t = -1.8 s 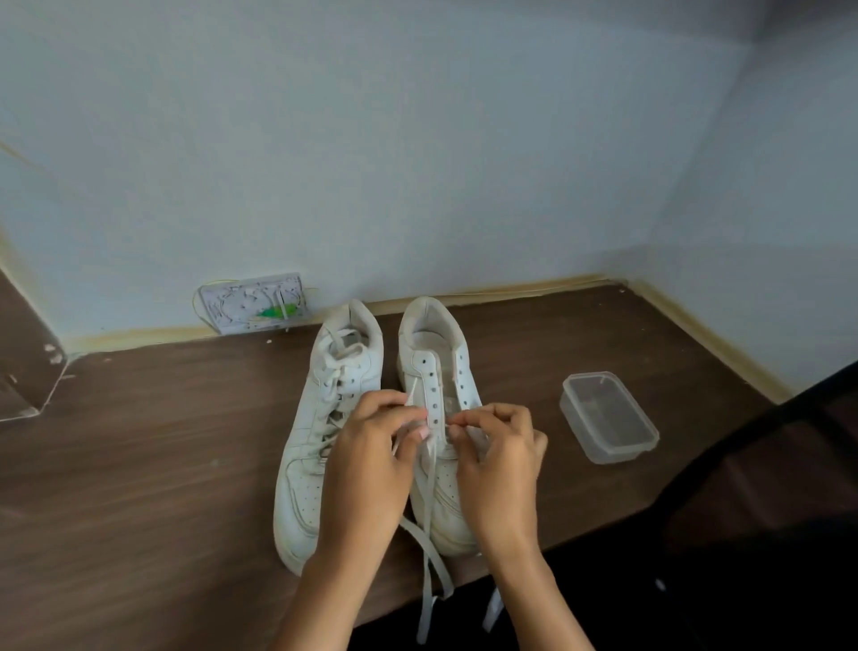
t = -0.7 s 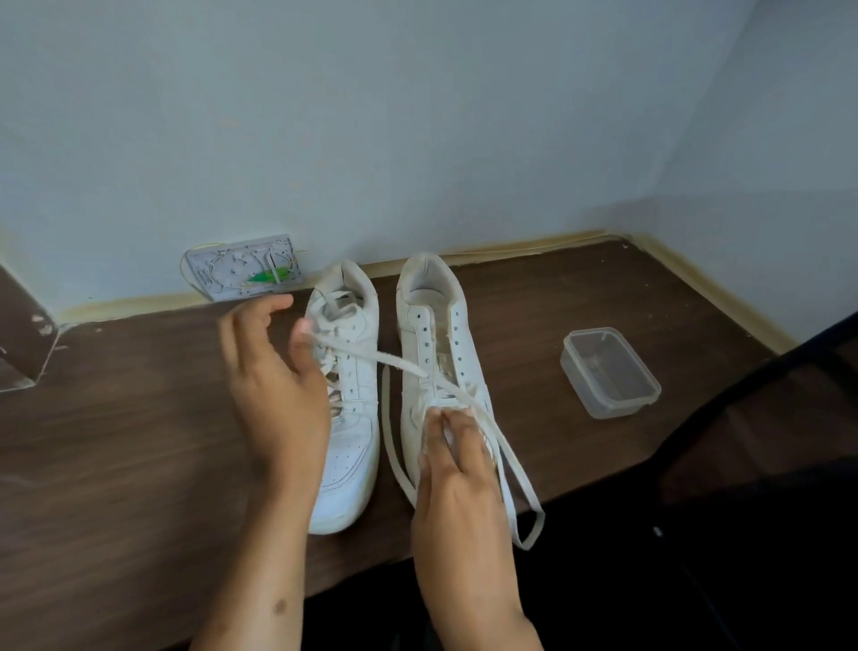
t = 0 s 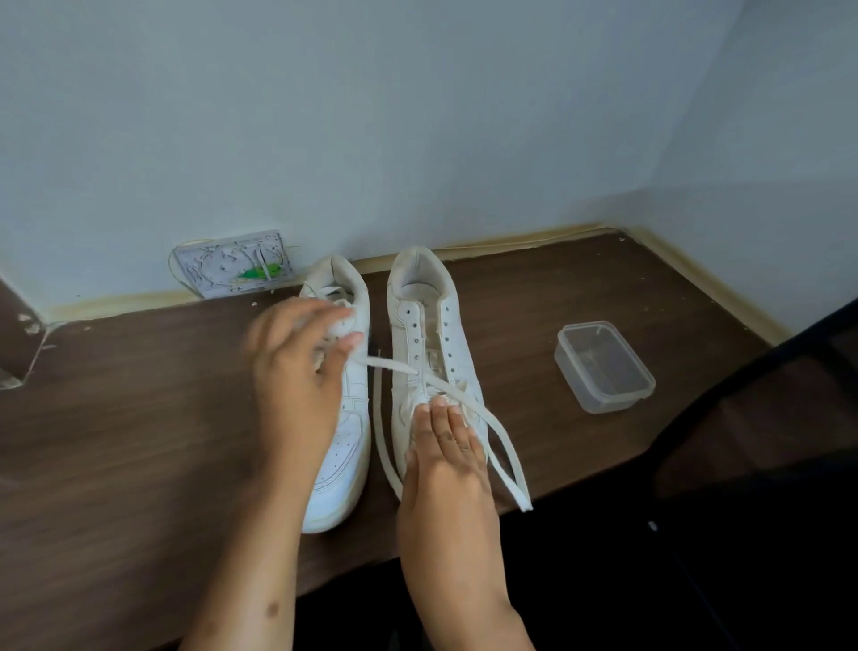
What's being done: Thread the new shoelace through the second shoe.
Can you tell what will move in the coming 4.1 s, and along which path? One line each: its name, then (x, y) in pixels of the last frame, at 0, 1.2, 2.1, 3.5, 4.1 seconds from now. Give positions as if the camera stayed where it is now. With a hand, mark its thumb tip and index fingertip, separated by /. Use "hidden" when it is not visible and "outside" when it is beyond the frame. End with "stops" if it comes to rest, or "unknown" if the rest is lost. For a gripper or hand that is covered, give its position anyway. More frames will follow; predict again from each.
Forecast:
white sneaker: (434, 376) (433, 373) (432, 375) (460, 375) (461, 369)
white shoelace: (436, 383) (419, 376) (415, 373) (451, 419) (433, 450)
left hand: (355, 333)/(353, 315) (381, 347)/(377, 331) (371, 343)/(378, 347) (422, 403)/(413, 440) (471, 377)/(486, 386)
right hand: (417, 466)/(420, 421) (412, 473)/(418, 429) (396, 492)/(410, 435) (484, 386)/(504, 382) (474, 367)/(472, 357)

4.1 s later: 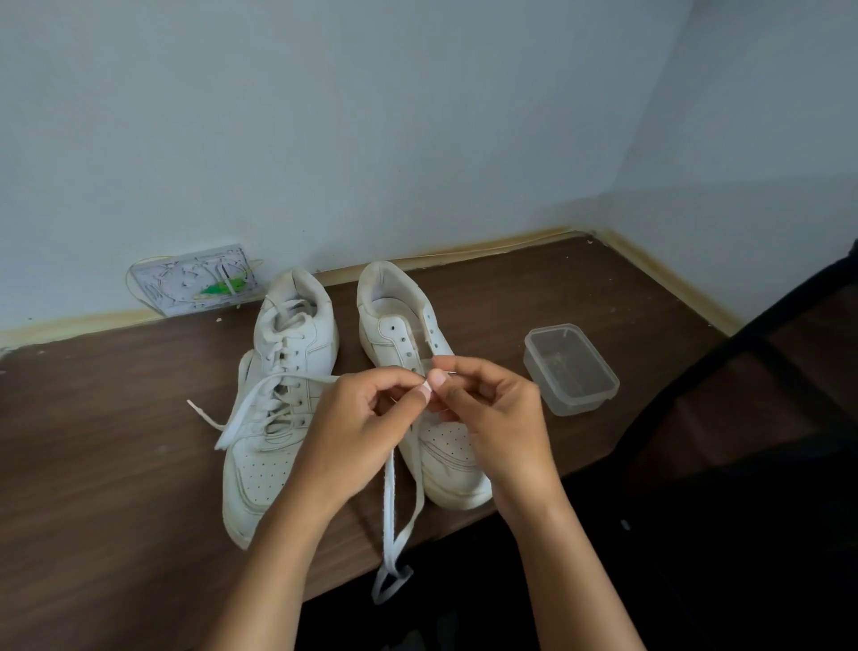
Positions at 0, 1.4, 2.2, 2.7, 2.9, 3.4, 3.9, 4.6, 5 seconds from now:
white sneaker: (420, 376) (420, 376) (420, 384) (417, 391) (417, 391) stops
white shoelace: (393, 463) (383, 457) (419, 441) (445, 464) (432, 482) (432, 479) (417, 415) (415, 414) (419, 402)
left hand: (429, 386)/(444, 395) (333, 326)/(348, 311) (415, 369)/(416, 346) (418, 384)/(426, 378) (411, 384)/(418, 381) (419, 387)/(424, 387) (369, 375)/(379, 372) (374, 387)/(378, 387) (372, 386)/(377, 388)
right hand: (432, 376)/(432, 366) (403, 507)/(395, 549) (435, 371)/(453, 366) (445, 374)/(437, 387) (443, 380)/(434, 388) (430, 398)/(432, 385) (542, 378)/(537, 379) (516, 369)/(526, 352) (476, 380)/(466, 385)

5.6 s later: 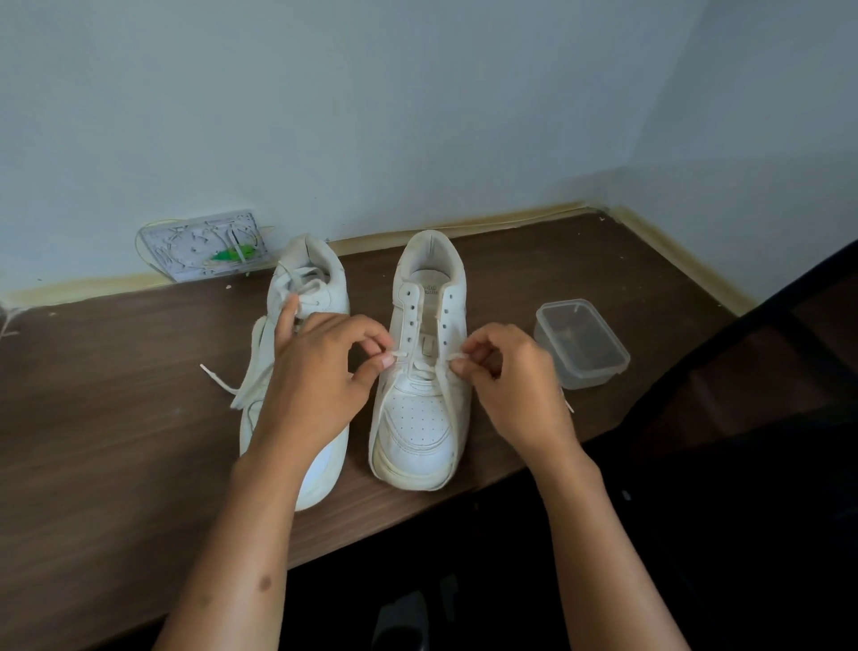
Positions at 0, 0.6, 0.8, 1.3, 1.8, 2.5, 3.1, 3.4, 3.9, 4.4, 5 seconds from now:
white shoelace: (424, 369) (423, 372) (424, 374) (416, 370) (420, 371) (418, 376) (427, 372) (430, 369) (410, 365) (432, 369) (446, 359)
left hand: (389, 355)/(388, 349) (392, 415)/(373, 422) (385, 416)/(378, 422) (375, 346)/(381, 358) (374, 359)/(396, 342) (397, 366)/(396, 363) (386, 363)/(390, 368) (381, 358)/(390, 363) (422, 329)/(441, 308) (421, 330)/(425, 300) (429, 347)/(425, 310)
right hand: (452, 356)/(461, 359) (451, 462)/(461, 466) (450, 460)/(457, 466) (450, 395)/(452, 413) (467, 367)/(465, 374) (477, 352)/(476, 355) (510, 340)/(504, 345) (502, 337)/(509, 317) (407, 396)/(378, 376) (467, 349)/(450, 362) (470, 352)/(462, 363)

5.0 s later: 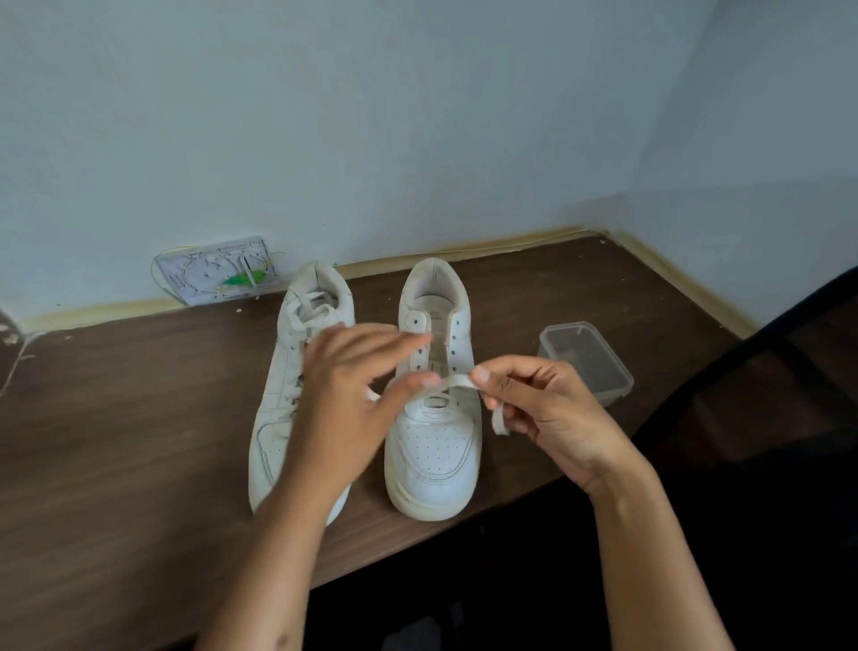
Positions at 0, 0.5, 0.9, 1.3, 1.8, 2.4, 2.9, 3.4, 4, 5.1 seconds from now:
white shoelace: (453, 384) (432, 364) (441, 362) (443, 376) (440, 383) (453, 382) (463, 379) (447, 382) (441, 381) (439, 380)
left hand: (436, 373)/(432, 336) (365, 341)/(364, 339) (379, 347)/(371, 330) (423, 360)/(443, 335) (435, 372)/(434, 369) (447, 375)/(451, 369) (429, 392)/(418, 352) (483, 506)/(482, 429) (478, 493)/(481, 428) (480, 482)/(479, 424)
right hand: (477, 377)/(468, 388) (495, 375)/(484, 383) (502, 365)/(495, 358) (467, 341)/(464, 337) (439, 373)/(464, 357) (463, 368)/(457, 366) (587, 347)/(584, 345) (510, 357)/(497, 352) (505, 359)/(495, 354) (468, 372)/(461, 362)

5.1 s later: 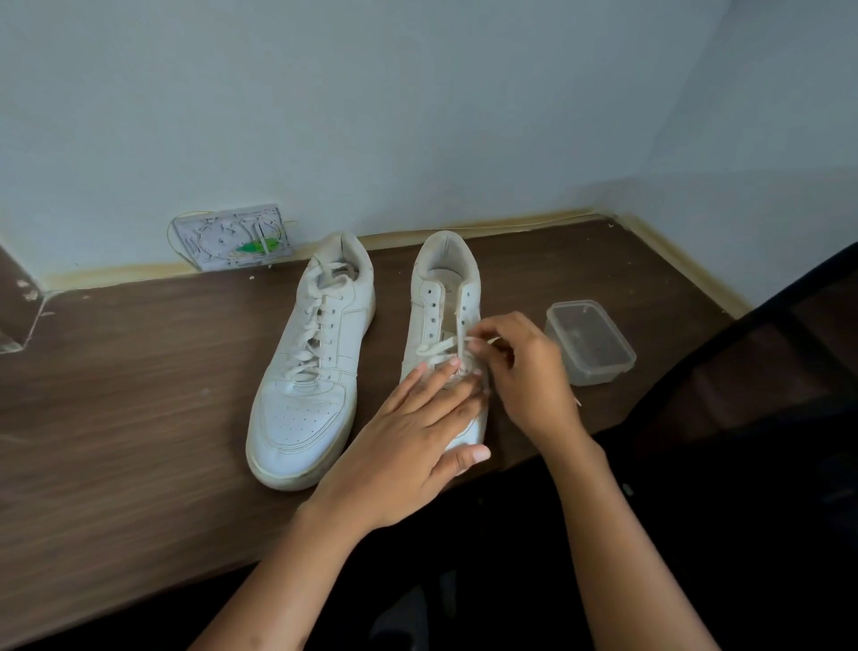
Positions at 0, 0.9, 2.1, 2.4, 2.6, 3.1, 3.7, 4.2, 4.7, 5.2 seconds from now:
white shoelace: (449, 348) (472, 354) (454, 377) (454, 362) (462, 359) (439, 369) (446, 366) (475, 355) (455, 351) (456, 355)
left hand: (487, 441)/(486, 389) (449, 387)/(463, 366) (449, 333)/(453, 357) (422, 323)/(419, 362) (391, 307)/(399, 346) (429, 329)/(428, 300) (439, 325)/(437, 311) (478, 387)/(471, 398) (399, 352)/(452, 308) (421, 351)/(442, 318)
right hand: (478, 340)/(470, 331) (480, 378)/(485, 383) (495, 313)/(497, 289) (500, 320)/(496, 327) (556, 318)/(549, 328) (436, 336)/(422, 324) (444, 340)/(439, 333) (486, 314)/(487, 313) (467, 329)/(458, 318) (445, 332)/(437, 322)

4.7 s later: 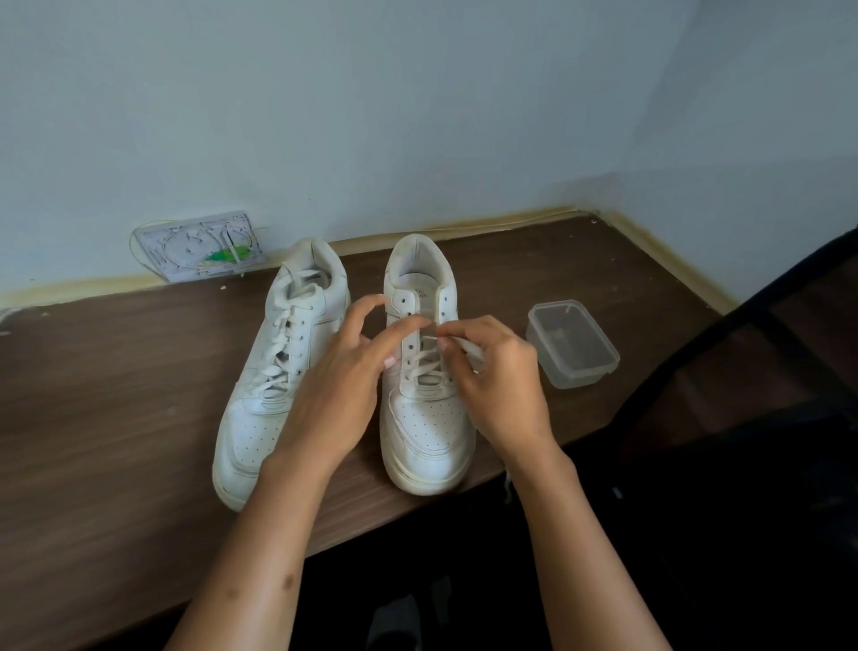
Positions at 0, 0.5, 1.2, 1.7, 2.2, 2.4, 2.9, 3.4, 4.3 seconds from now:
left hand: (375, 363)/(428, 316) (398, 361)/(417, 326) (409, 358)/(406, 318) (392, 334)/(395, 335) (379, 322)/(369, 305) (408, 347)/(409, 346) (409, 339)/(402, 326) (374, 316)/(365, 303) (397, 335)/(397, 340)
right hand: (444, 337)/(434, 325) (422, 340)/(412, 331) (429, 341)/(422, 338) (425, 365)/(458, 331) (407, 410)/(468, 366) (411, 404)/(469, 371) (414, 406)/(469, 375) (414, 409)/(470, 370) (412, 414)/(473, 372)

